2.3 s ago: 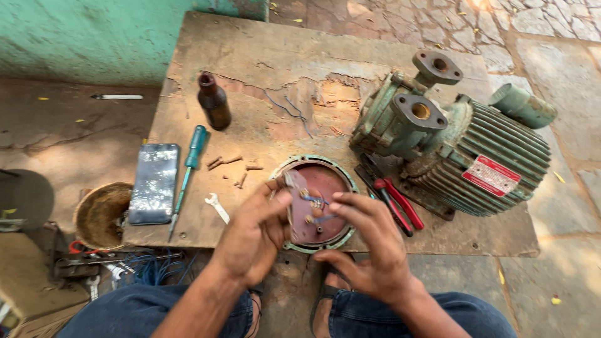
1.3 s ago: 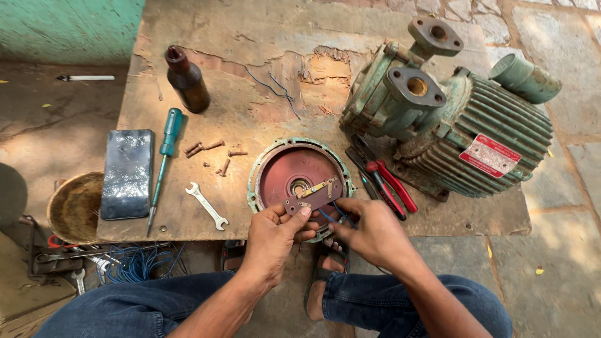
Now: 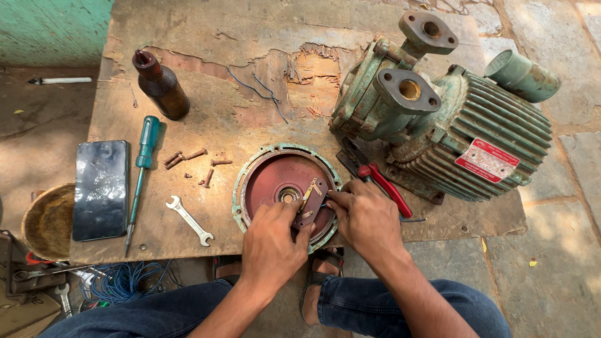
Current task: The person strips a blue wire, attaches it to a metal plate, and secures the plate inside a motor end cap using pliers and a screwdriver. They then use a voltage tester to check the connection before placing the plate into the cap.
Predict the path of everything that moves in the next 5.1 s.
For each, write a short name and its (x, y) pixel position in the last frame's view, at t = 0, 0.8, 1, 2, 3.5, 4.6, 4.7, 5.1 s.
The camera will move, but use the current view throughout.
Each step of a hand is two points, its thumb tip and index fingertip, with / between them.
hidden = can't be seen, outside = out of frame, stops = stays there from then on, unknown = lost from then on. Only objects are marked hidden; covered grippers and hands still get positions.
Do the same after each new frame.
left hand: (308, 226)/(295, 203) (306, 227)/(297, 198) (304, 228)/(295, 200) (297, 232)/(294, 208) (290, 230)/(295, 208) (285, 228)/(289, 206) (238, 189)/(233, 176) (191, 177)/(184, 173)
right hand: (329, 204)/(331, 192) (319, 217)/(327, 190) (314, 216)/(328, 190) (315, 219)/(327, 190) (313, 222)/(327, 192) stops

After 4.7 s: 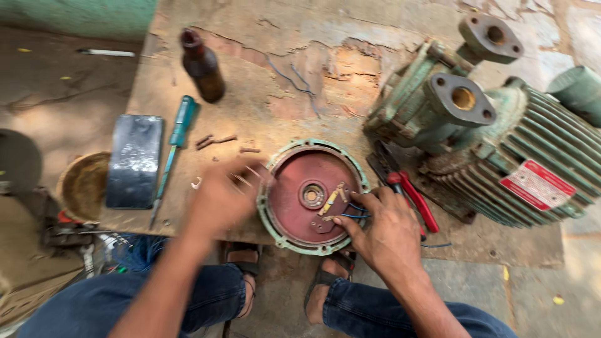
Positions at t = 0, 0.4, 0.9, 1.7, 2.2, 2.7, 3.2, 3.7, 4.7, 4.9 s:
brown switch plate with blue wires: (331, 208) (330, 206) (333, 209) (323, 203) (322, 204) (332, 204) (282, 200) (278, 200) (260, 208) (257, 208)
left hand: (264, 176)/(261, 162) (218, 158)/(212, 153) (196, 140)/(192, 131) (242, 179)/(243, 162) (236, 176)/(245, 167) (338, 226)/(312, 212) (283, 217)/(265, 207) (280, 216)/(262, 203) (256, 230)/(239, 219) (253, 230)/(238, 219)
right hand: (335, 222)/(354, 195) (333, 221)/(354, 195) (339, 222)/(358, 197) (316, 217)/(307, 202) (325, 226)/(306, 206) (393, 217)/(366, 188) (374, 216)/(345, 190) (370, 219)/(347, 191) (332, 231)/(309, 208) (349, 235)/(324, 218)

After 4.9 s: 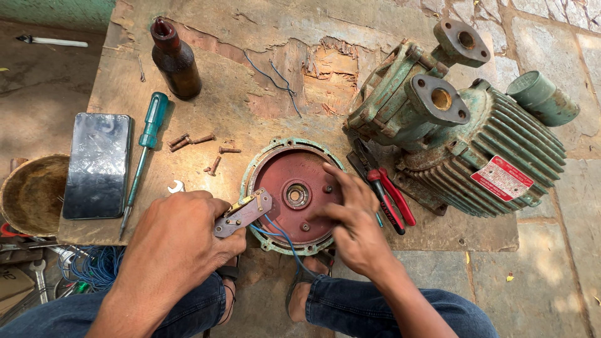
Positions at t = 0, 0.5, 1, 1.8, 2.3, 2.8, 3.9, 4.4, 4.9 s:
brown switch plate with blue wires: (244, 212) (242, 212) (244, 212) (308, 217) (323, 203) stops
left hand: (242, 236)/(224, 225) (240, 238)/(222, 222) (243, 236)/(223, 223) (318, 238)/(291, 230) (325, 224)/(308, 207) (327, 225)/(305, 210) (260, 203)/(285, 185) (291, 212)/(290, 215) (306, 219)/(310, 211)
right hand: (339, 234)/(312, 218) (338, 245)/(307, 224) (325, 251)/(314, 233) (387, 203)/(371, 184) (334, 236)/(346, 182) (330, 236)/(339, 181) (315, 233)/(339, 181) stops

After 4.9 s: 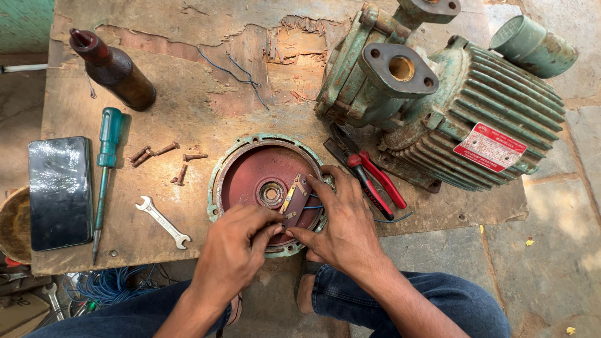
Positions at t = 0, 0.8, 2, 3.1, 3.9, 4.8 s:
left hand: (278, 225)/(282, 216) (278, 230)/(284, 220) (268, 232)/(266, 217) (289, 235)/(284, 224) (173, 184)/(168, 179) (290, 217)/(287, 211)
right hand: (294, 235)/(313, 174) (294, 235)/(314, 175) (289, 237)/(308, 179) (301, 235)/(314, 173) (296, 239)/(312, 178) (302, 223)/(302, 209)

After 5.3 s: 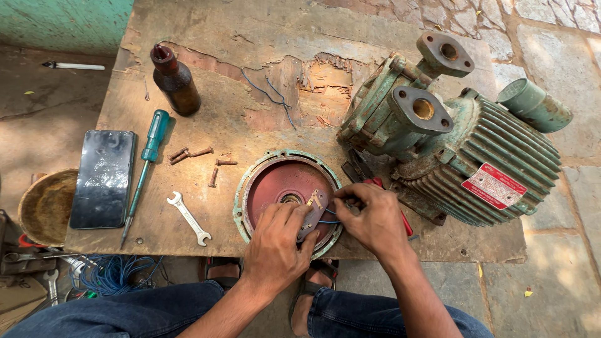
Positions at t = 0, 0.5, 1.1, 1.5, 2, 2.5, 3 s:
right hand: (338, 202)/(339, 193) (329, 202)/(332, 194) (326, 204)/(329, 195) stops

